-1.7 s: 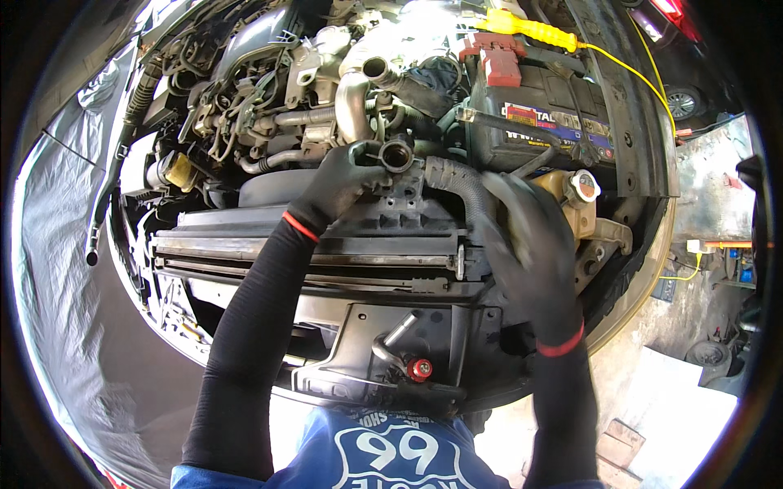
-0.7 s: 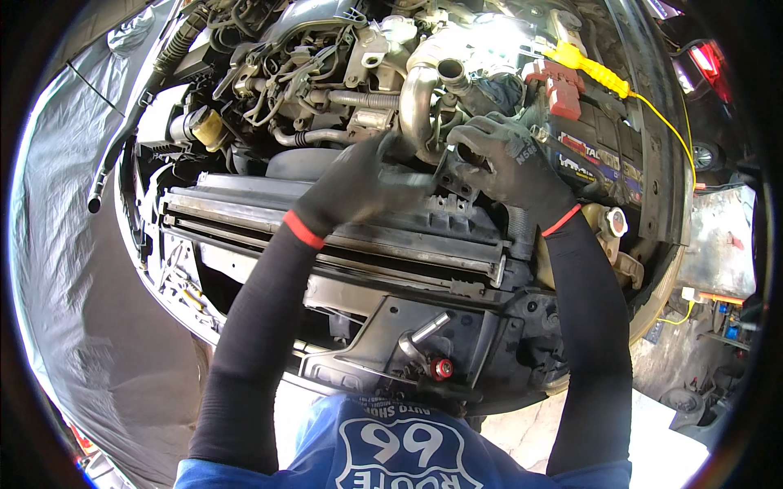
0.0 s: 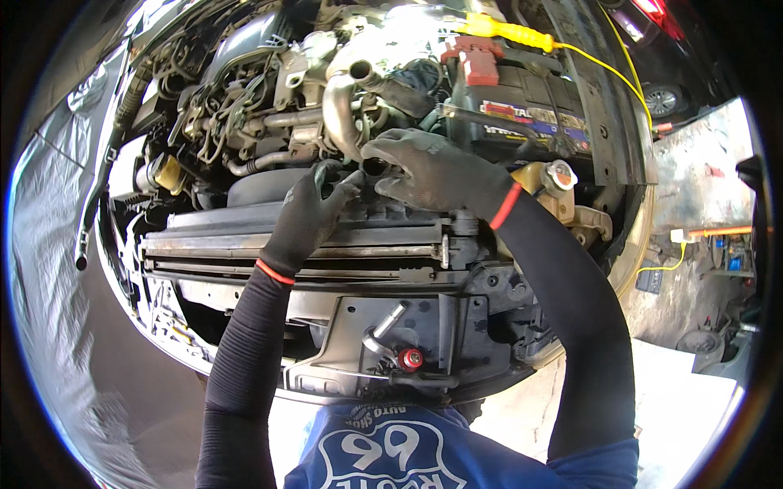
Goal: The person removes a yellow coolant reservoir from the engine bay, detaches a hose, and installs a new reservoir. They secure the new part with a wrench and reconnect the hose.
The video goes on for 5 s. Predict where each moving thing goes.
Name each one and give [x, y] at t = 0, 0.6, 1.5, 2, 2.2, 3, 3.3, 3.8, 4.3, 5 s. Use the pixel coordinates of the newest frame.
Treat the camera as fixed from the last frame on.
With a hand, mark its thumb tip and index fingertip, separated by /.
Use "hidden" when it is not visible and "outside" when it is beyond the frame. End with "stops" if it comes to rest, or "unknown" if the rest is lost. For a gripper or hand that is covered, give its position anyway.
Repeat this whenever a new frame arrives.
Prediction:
yellow corded work light: [487, 27] [487, 27] [487, 27] [487, 27] [487, 27] [487, 27] [487, 27] [529, 10] [467, 91] [440, 113]
left hand: [357, 183]/[339, 167] [324, 178]/[346, 157] [324, 177]/[349, 145] [252, 251]/[227, 216] [225, 252]/[208, 218] [219, 244]/[212, 225] [219, 252]/[209, 232] [220, 259]/[206, 239] [221, 246]/[204, 223] [218, 239]/[205, 216]
right hand: [374, 184]/[364, 147] [602, 278]/[615, 263] [603, 271]/[611, 255] [554, 285]/[568, 269] [423, 273]/[435, 245] [400, 234]/[407, 216] [473, 87]/[475, 61] [541, 29]/[551, 12] [489, 109]/[490, 73] [548, 144]/[547, 116]

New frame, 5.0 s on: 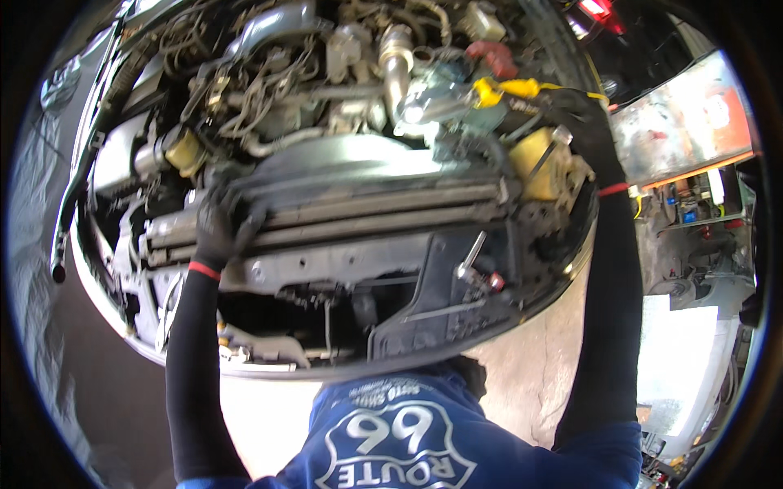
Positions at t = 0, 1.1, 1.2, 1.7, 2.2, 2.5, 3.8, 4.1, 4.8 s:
long dark metal panel: [565, 51] [565, 51] [565, 51] [565, 51] [565, 51] [565, 51] [373, 11] [376, 17] [362, 14]
left hand: [252, 218]/[236, 192] [425, 300]/[401, 272] [453, 281]/[429, 248] [566, 214]/[574, 176] [500, 230]/[489, 197] [503, 230]/[489, 197] [339, 18]/[342, 15] [362, 4]/[361, 8] [201, 391]/[186, 385]
right hand: [556, 114]/[552, 97] [586, 98]/[583, 85] [592, 105]/[591, 95] [583, 106]/[596, 98] [594, 97]/[585, 97] [600, 96]/[590, 93] [626, 103]/[625, 96] [617, 177]/[619, 170] [468, 317]/[462, 294]

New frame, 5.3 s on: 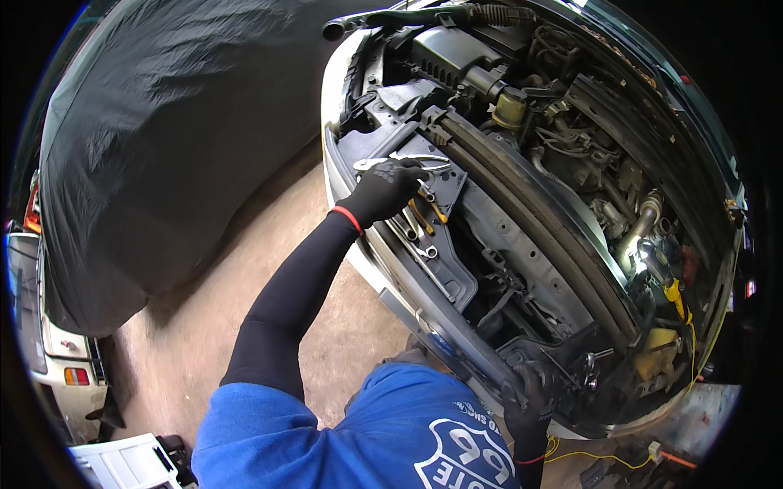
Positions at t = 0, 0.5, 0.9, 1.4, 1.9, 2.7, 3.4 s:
silver combination wrench: [416, 183] [424, 157] [605, 340] [716, 343] [713, 321] [712, 347] [711, 334]
left hand: [412, 189]/[425, 179] [419, 161]/[418, 159] [571, 340]/[581, 325] [561, 333]/[577, 307] [439, 291]/[421, 265] [436, 282]/[416, 261] [444, 284]/[425, 263]
right hand: [509, 387]/[521, 369] [523, 377]/[540, 361] [616, 345]/[597, 325] [714, 346]/[722, 337] [718, 315]/[715, 315] [714, 347]/[713, 346] [712, 327]/[715, 322]

